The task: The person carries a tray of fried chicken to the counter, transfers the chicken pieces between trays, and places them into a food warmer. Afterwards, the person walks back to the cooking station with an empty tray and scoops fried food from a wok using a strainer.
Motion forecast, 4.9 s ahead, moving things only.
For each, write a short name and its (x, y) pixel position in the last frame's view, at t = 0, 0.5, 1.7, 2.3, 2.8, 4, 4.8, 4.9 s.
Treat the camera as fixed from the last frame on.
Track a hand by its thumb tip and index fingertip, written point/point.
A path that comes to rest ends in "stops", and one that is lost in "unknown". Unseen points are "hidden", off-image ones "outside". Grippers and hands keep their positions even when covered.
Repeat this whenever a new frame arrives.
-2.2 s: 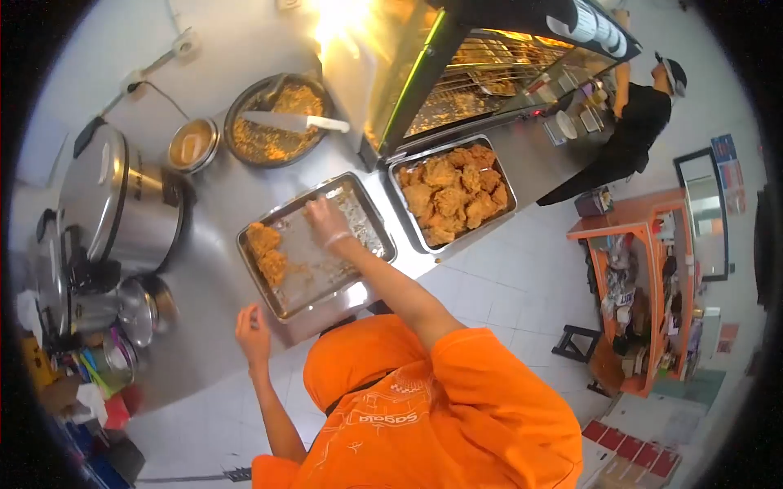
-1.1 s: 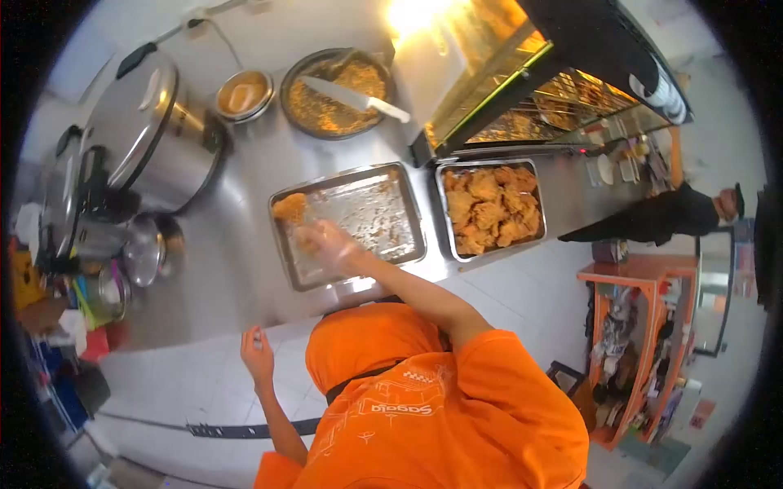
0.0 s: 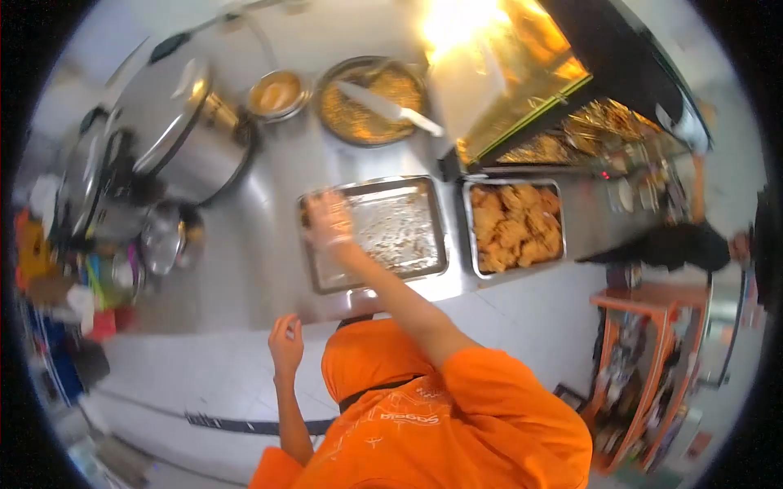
deep steel tray full of fried chicken: (515, 226) (515, 226) (524, 233) (521, 203) (530, 185) (530, 136) stops
fried chicken piece: (318, 213) (447, 234) hidden hidden hidden hidden hidden hidden
clear plastic glove: hidden hidden hidden hidden hidden (545, 240) (407, 94) (412, 85)
left hand: (298, 320)/(296, 314) (329, 314)/(328, 309) (464, 250)/(460, 250) (496, 262)/(492, 255) (512, 242)/(510, 236) (530, 235)/(530, 229) (413, 102)/(408, 99) (421, 99)/(414, 98)
right hand: (307, 223)/(313, 189) (456, 227)/(454, 216) (568, 204)/(563, 208) (540, 143)/(536, 142) (574, 210)/(569, 202) (562, 247)/(550, 235) (533, 198)/(537, 177) (527, 218)/(525, 194)

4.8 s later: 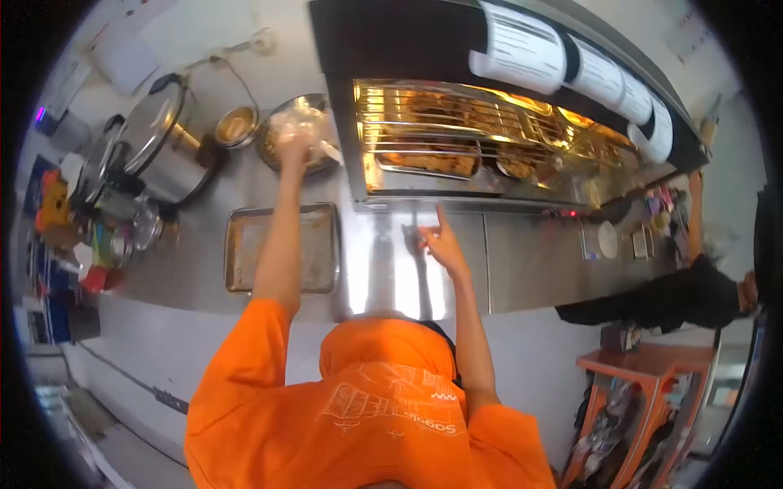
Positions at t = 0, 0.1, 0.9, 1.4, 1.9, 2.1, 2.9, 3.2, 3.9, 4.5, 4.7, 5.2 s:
shallow metal tray with crumbs: (283, 249) (283, 249) (283, 249) (283, 249) (283, 249) (283, 249) (283, 257) (286, 269) (182, 379) (123, 381) (131, 410) (85, 382)
sliding glass door of the food warmer: (587, 169) (587, 169) (587, 169) (596, 179) (569, 171) (522, 155) (426, 133) (423, 137) (423, 137) hidden hidden hidden
clear plastic glove: (300, 125) (313, 117) hidden hidden hidden hidden hidden hidden hidden hidden hidden hidden
left hand: (304, 131)/(301, 129) (320, 129)/(318, 128) (350, 153)/(353, 144) (346, 129)/(347, 123) (337, 143)/(335, 137) (334, 141)/(333, 135) (221, 272)/(223, 275) (239, 314)/(239, 310) (193, 440)/(197, 435) (138, 432)/(137, 430) (137, 435)/(136, 436) (90, 395)/(92, 397)
right hand: (419, 225)/(438, 205) (407, 248)/(420, 223) (437, 286)/(448, 277) (548, 164)/(566, 165) (511, 161)/(521, 167) (468, 158)/(478, 161) (376, 169)/(377, 155) (342, 258)/(351, 258) (260, 330)/(275, 338) (250, 347)/(262, 344) (149, 318)/(154, 308) (112, 320)/(116, 314)

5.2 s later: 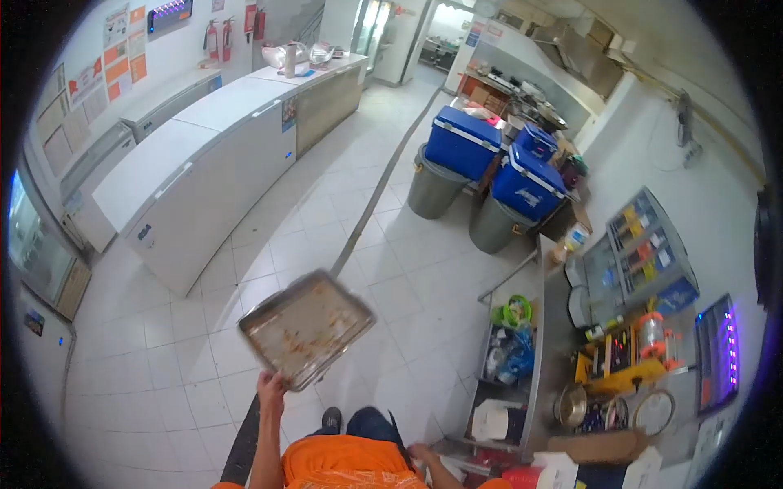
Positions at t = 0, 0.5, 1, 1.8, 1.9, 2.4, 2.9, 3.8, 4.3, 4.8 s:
shallow metal tray with crumbs: (306, 329) (354, 182) (377, 129) (462, 125) (478, 150) (492, 143) stops
left hand: (279, 370)/(275, 369) (336, 185)/(330, 185) (366, 114)/(362, 114) (438, 91)/(442, 94) (439, 90)/(443, 94) (440, 85)/(441, 88) (466, 86)/(465, 88) (498, 97)/(496, 99) (523, 103)/(523, 104) (542, 132)/(540, 135)
right hand: (401, 443)/(408, 446) (416, 280)/(419, 285) (394, 119)/(394, 122) (458, 105)/(460, 108) (472, 125)/(475, 128) (497, 116)/(499, 118) (473, 109)/(475, 112) (522, 137)/(523, 140) (524, 125)/(523, 128) (520, 120)/(518, 121)

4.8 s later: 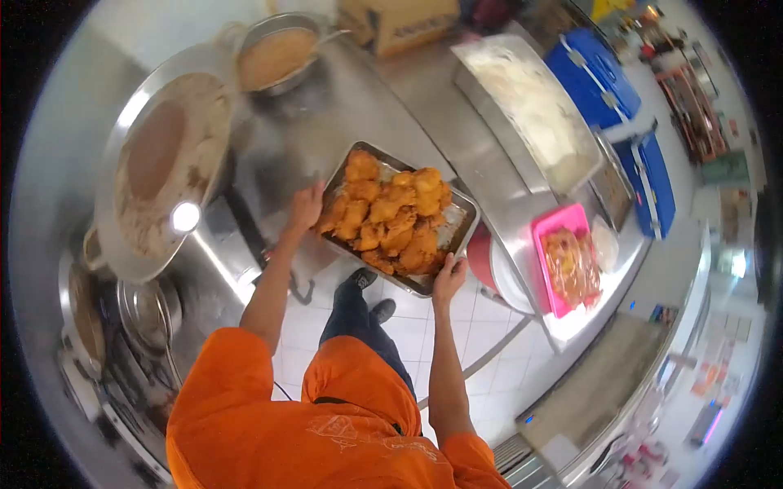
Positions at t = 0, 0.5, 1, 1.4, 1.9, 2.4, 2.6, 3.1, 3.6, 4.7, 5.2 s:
steel tray heaped with fried chicken fillets: (395, 220) (404, 196) (399, 184) (391, 218) (387, 226) (385, 223) (385, 224) (379, 232) (480, 12) outside outside
left hand: (326, 184)/(320, 188) (321, 150)/(320, 168) (334, 131)/(331, 157) (344, 161)/(335, 181) (340, 166)/(336, 183) (321, 176)/(325, 188) (319, 170)/(323, 185) (275, 197)/(289, 213) (342, 7)/(355, 30) outside unknown
right hand: (452, 252)/(451, 257) (450, 258)/(447, 266) (442, 258)/(436, 263) (430, 301)/(426, 309) (429, 296)/(431, 306) (448, 280)/(446, 289) (446, 284)/(444, 293) (468, 278)/(471, 282) (582, 44)/(586, 57) unknown

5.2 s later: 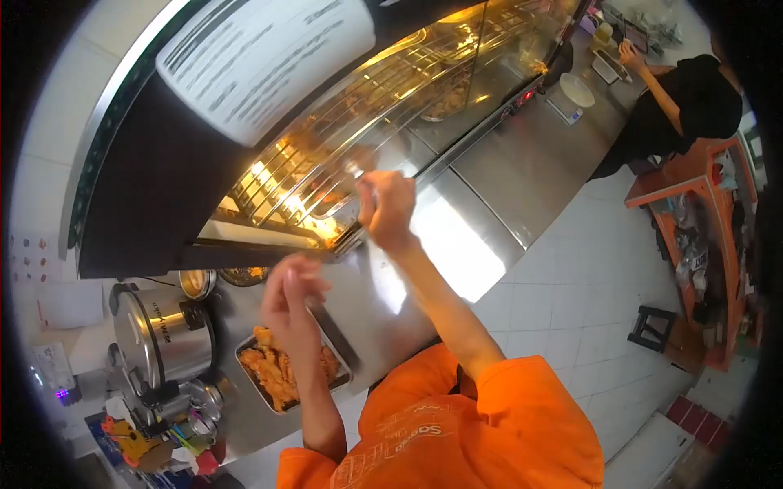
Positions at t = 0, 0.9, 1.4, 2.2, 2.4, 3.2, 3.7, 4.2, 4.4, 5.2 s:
steel tray with a few chicken pieces: hidden hidden (284, 151) (354, 126) (378, 147) (448, 299) (425, 297) (403, 293) (390, 287) (390, 287)
sliding glass door of the food warmer: (404, 110) (516, 51) (516, 51) (516, 51) (516, 51) (516, 51) (516, 51) hidden hidden hidden
white-handled knife: (240, 248) (240, 248) (240, 248) (240, 248) (240, 248) (240, 248) (240, 248) (240, 248) (240, 248) (246, 290)
left hand: (285, 267)/(298, 254) (275, 152)/(285, 142) (313, 295)/(316, 289) (279, 253)/(290, 234) (273, 264)/(303, 265) (418, 386)/(439, 404) (376, 343)/(383, 351) (289, 252)/(291, 256) (296, 267)/(299, 268) (270, 443)/(273, 446)
right hand: (362, 181)/(367, 174) (356, 123)/(356, 120) (309, 112)/(305, 128) (453, 85)/(456, 99) (473, 91)/(477, 105) (502, 258)/(506, 260) (474, 282)/(481, 287) (428, 329)/(429, 333) (410, 343)/(414, 344) (272, 288)/(275, 281)

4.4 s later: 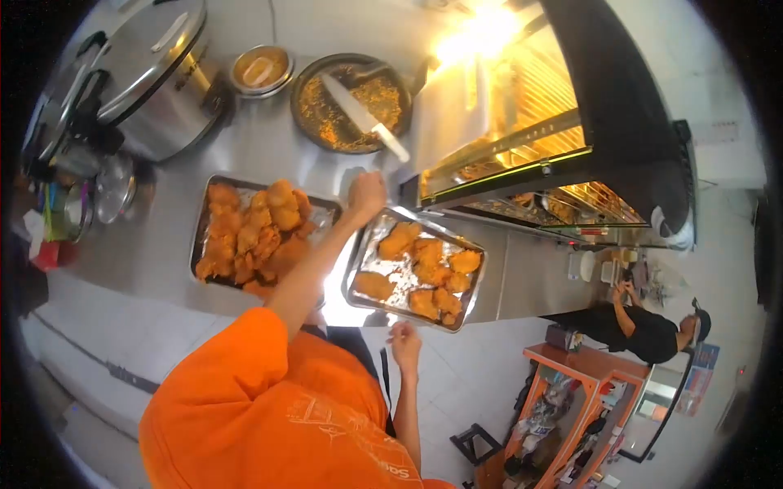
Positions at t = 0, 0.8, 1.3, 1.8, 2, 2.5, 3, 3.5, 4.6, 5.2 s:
white-handled knife: (363, 116) (346, 152) (295, 235) (301, 213) (296, 222) (372, 158) (357, 127) stops
fried chicken fillet: (284, 204) (284, 204) (284, 204) (284, 204) (284, 204) (284, 204) (284, 204) (284, 204) (305, 216) (426, 262)
clear plastic glove: hidden (195, 304) (210, 330) (212, 334) (211, 334) (202, 313) (245, 228) (293, 232) hidden hidden
left hand: (382, 182)/(380, 186) (172, 312)/(173, 318) (181, 302)/(179, 295) (187, 309)/(185, 303) (186, 309)/(185, 303) (178, 297)/(180, 289) (212, 208)/(215, 205) (291, 254)/(290, 247) (236, 310)/(235, 301) (281, 285)/(283, 282)
right hand: (396, 321)/(394, 324) (361, 177)/(364, 174) (340, 285)/(327, 253) (328, 223)/(317, 208) (321, 237)/(312, 221) (386, 205)/(394, 182) (298, 217)/(306, 201) (325, 250)/(331, 247) (305, 240)/(295, 225) (422, 261)/(433, 244)

